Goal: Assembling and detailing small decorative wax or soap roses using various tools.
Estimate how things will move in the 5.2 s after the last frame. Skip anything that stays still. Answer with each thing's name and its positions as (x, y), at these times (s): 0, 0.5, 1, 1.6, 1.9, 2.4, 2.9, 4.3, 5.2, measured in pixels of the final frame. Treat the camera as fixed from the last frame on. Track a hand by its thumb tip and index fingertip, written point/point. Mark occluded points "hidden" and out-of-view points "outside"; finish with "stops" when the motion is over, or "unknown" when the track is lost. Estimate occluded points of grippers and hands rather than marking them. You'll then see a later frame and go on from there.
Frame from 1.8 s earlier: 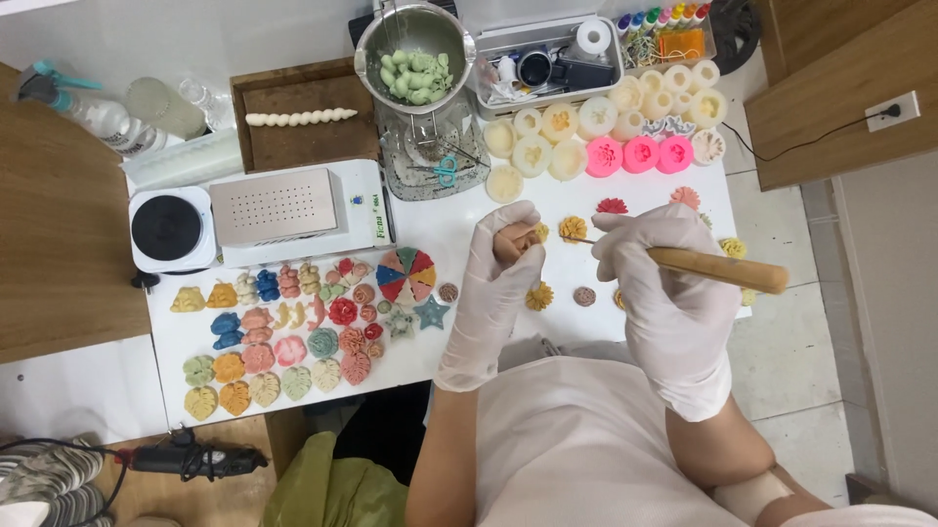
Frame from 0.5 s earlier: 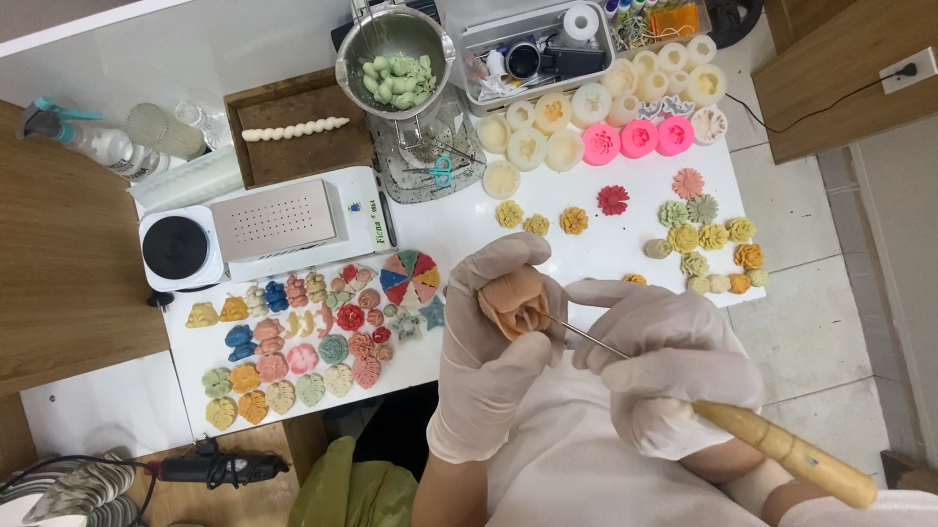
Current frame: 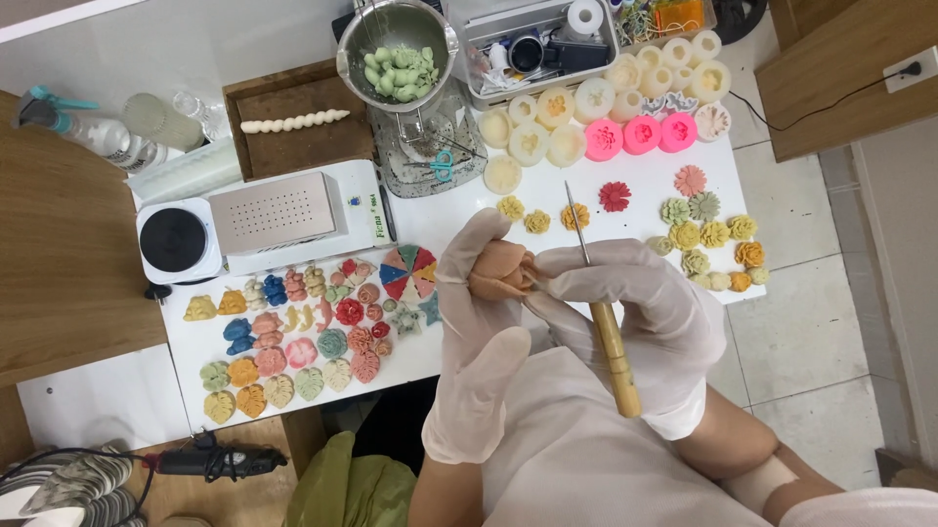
peach wax rose: (501, 271) (466, 252) (462, 232) stops
wooden-handled awl: (602, 307) (671, 266) (689, 215) (658, 236) (586, 264) (545, 285) hidden (497, 237) (497, 237)
small teal scissors: (435, 167) (435, 167) (435, 167) (435, 167) (435, 167) (435, 167) (435, 167) (523, 243) (544, 271)
short white wick: (531, 278) (580, 253) (612, 208) (602, 220) (545, 256) (513, 276) hidden hidden hidden
left hand: (533, 322)/(487, 220) (490, 263)/(474, 225) (478, 238)/(460, 220) (516, 241)/(499, 217) (547, 270)/(548, 261) (488, 274)/(492, 269) (436, 281)/(436, 273) (469, 235)/(461, 211) (521, 265)/(508, 237)
right hand: (542, 302)/(575, 279) (600, 261)/(638, 259) (641, 215)/(665, 211) (616, 230)/(632, 224) (558, 261)/(565, 253) (524, 284)/(531, 278) (509, 258)/(505, 242) (527, 267)/(525, 271) (543, 301)/(566, 286)

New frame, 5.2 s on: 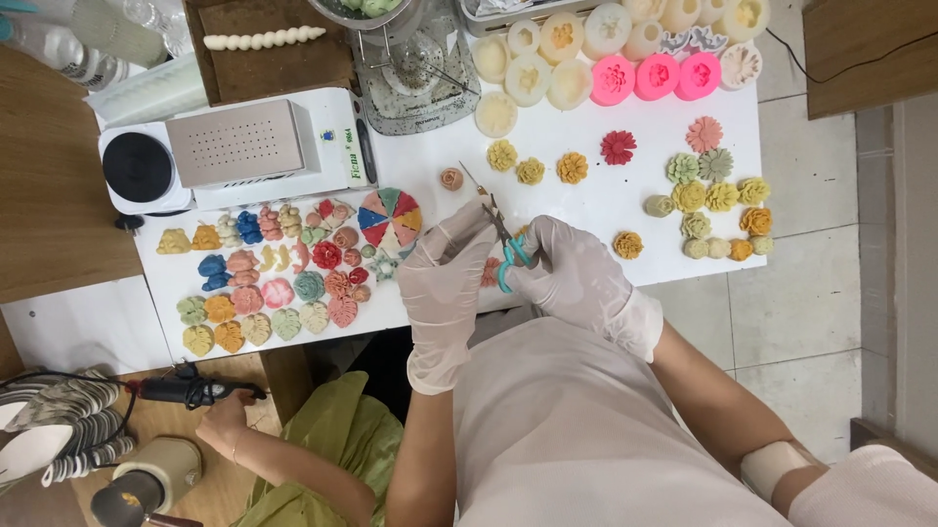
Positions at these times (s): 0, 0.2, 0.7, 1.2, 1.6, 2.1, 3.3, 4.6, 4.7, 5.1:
small teal scissors: (509, 246) (515, 245) (522, 244) (527, 242) (535, 244) (531, 238) (529, 227) (532, 219) (534, 219) (547, 206)
left hand: (488, 236)/(476, 202) (496, 234)/(483, 199) (505, 240)/(496, 205) (509, 244)/(503, 207) (515, 242)/(510, 209) (521, 228)/(521, 198) (513, 215)/(509, 199) (513, 212)/(505, 192) (511, 213)/(504, 194) (495, 212)/(493, 198)
right hand: (510, 276)/(538, 260) (515, 276)/(541, 263) (522, 274)/(546, 263) (520, 270)/(546, 264) (528, 270)/(556, 264) (532, 251)/(535, 260) (527, 245)/(550, 248) (539, 220)/(538, 236) (545, 220)/(540, 237) (553, 209)/(547, 226)

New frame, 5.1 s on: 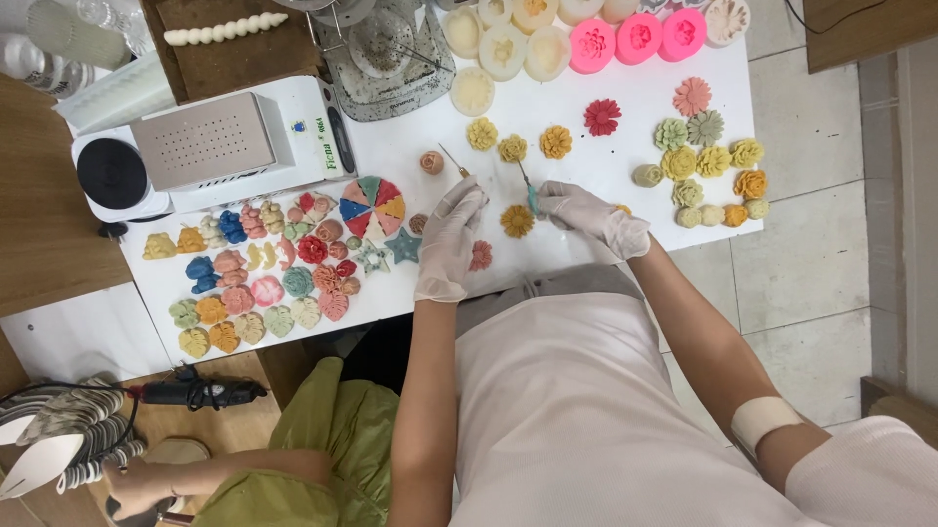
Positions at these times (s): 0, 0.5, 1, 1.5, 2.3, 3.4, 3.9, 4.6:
small teal scissors: (529, 189) (522, 173) (533, 171) (566, 186) (565, 195) stops
short white wick: hidden hidden hidden hidden (478, 207) hidden hidden (454, 223)
left hand: (475, 198)/(474, 183) (477, 190)/(471, 177) (472, 199)/(469, 186) (449, 225)/(442, 207) (471, 215)/(478, 201) (450, 231)/(454, 219) (435, 241)/(433, 227) (453, 230)/(457, 221)
right hand: (536, 192)/(531, 209) (521, 197)/(512, 192) (533, 190)/(526, 178) (580, 190)/(584, 180) (485, 218)/(479, 204) (510, 182)/(520, 175) (489, 188)/(494, 181) (461, 233)/(454, 216)

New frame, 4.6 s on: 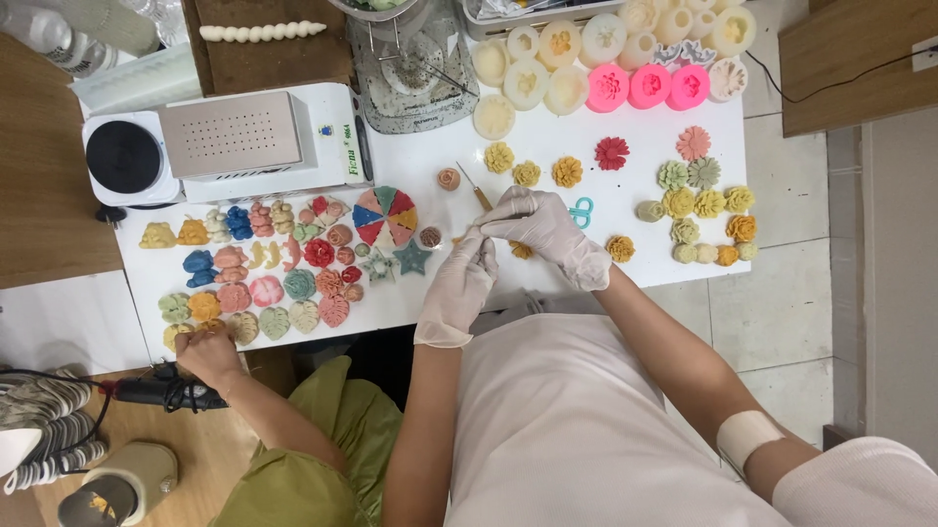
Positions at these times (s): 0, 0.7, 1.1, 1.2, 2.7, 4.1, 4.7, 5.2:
peach wax rose: (448, 179) (448, 179) (448, 179) (448, 179) (448, 179) (497, 192) stops
short white wick: (478, 227) (494, 227) (493, 227) (494, 225) (542, 237) (513, 180) hidden hidden
left hand: (474, 236)/(477, 228) (489, 236)/(491, 224) (492, 238)/(493, 229) (492, 237)/(493, 227) (458, 217)/(428, 194) (520, 214)/(487, 153) (530, 216)/(498, 152) (525, 215)/(495, 154)
right hand: (488, 235)/(482, 218) (499, 236)/(502, 237) (500, 234)/(508, 237) (502, 230)/(505, 231) (520, 242)/(518, 232) (530, 210)/(533, 189) (532, 206)/(535, 184) (525, 210)/(542, 156)

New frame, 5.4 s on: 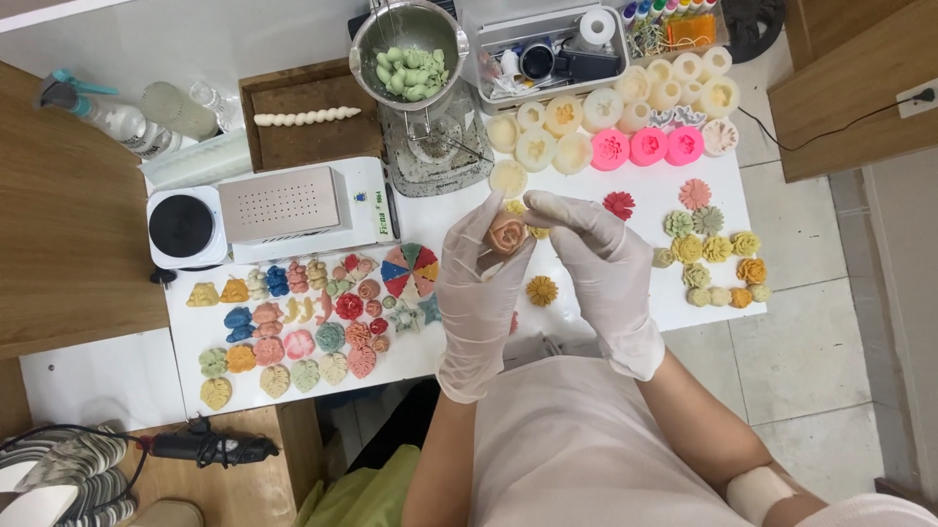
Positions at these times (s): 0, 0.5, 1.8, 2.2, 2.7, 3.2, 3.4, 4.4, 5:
peach wax rose: (506, 233) (487, 262) (504, 261) (517, 257) (519, 256) (523, 255) (525, 253) (521, 251) (528, 253)
wooden-handled awl: hidden hidden (668, 206) (655, 322) (640, 320) (636, 324) (635, 325) (638, 315) (634, 309)
left hand: (534, 249)/(497, 198) (513, 296)/(474, 217) (523, 287)/(493, 219) (536, 288)/(502, 215) (534, 289)/(503, 215) (535, 281)/(508, 210) (535, 280)/(508, 208) (532, 281)/(505, 214) (539, 284)/(514, 217)
right hand: (554, 234)/(544, 200) (508, 266)/(516, 252) (677, 207)/(633, 211) (650, 339)/(602, 309) (634, 341)/(588, 308) (624, 335)/(583, 307) (623, 330)/(581, 308) (630, 324)/(579, 299) (618, 311)/(595, 286)

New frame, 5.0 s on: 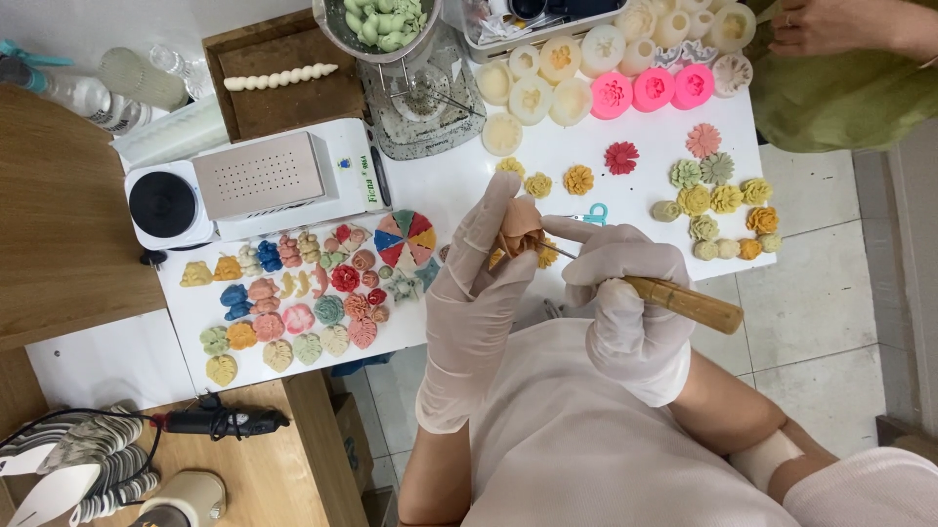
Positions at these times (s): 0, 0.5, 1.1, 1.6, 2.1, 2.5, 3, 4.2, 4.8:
peach wax rose: (520, 227) (520, 227) (525, 226) (522, 229) (522, 230) (520, 237) (456, 301) (227, 448) (221, 424)
wooden-handled awl: (642, 287) (645, 285) (632, 289) (612, 276) (602, 270) (592, 271) (491, 397) (434, 216) (356, 255)
left hand: (534, 261)/(503, 185) (533, 261)/(502, 183) (535, 259)/(506, 183) (535, 259)/(510, 187) (536, 258)/(511, 191) (539, 263)/(508, 201) (466, 315)/(452, 267) (221, 457)/(223, 423) (243, 437)/(216, 402)
right hand: (622, 299)/(596, 266) (626, 297)/(603, 265) (606, 293)/(588, 266) (580, 276)/(569, 265) (569, 268)/(557, 260) (561, 273)/(550, 256) (497, 348)/(492, 332) (432, 208)/(451, 203) (407, 269)/(414, 250)

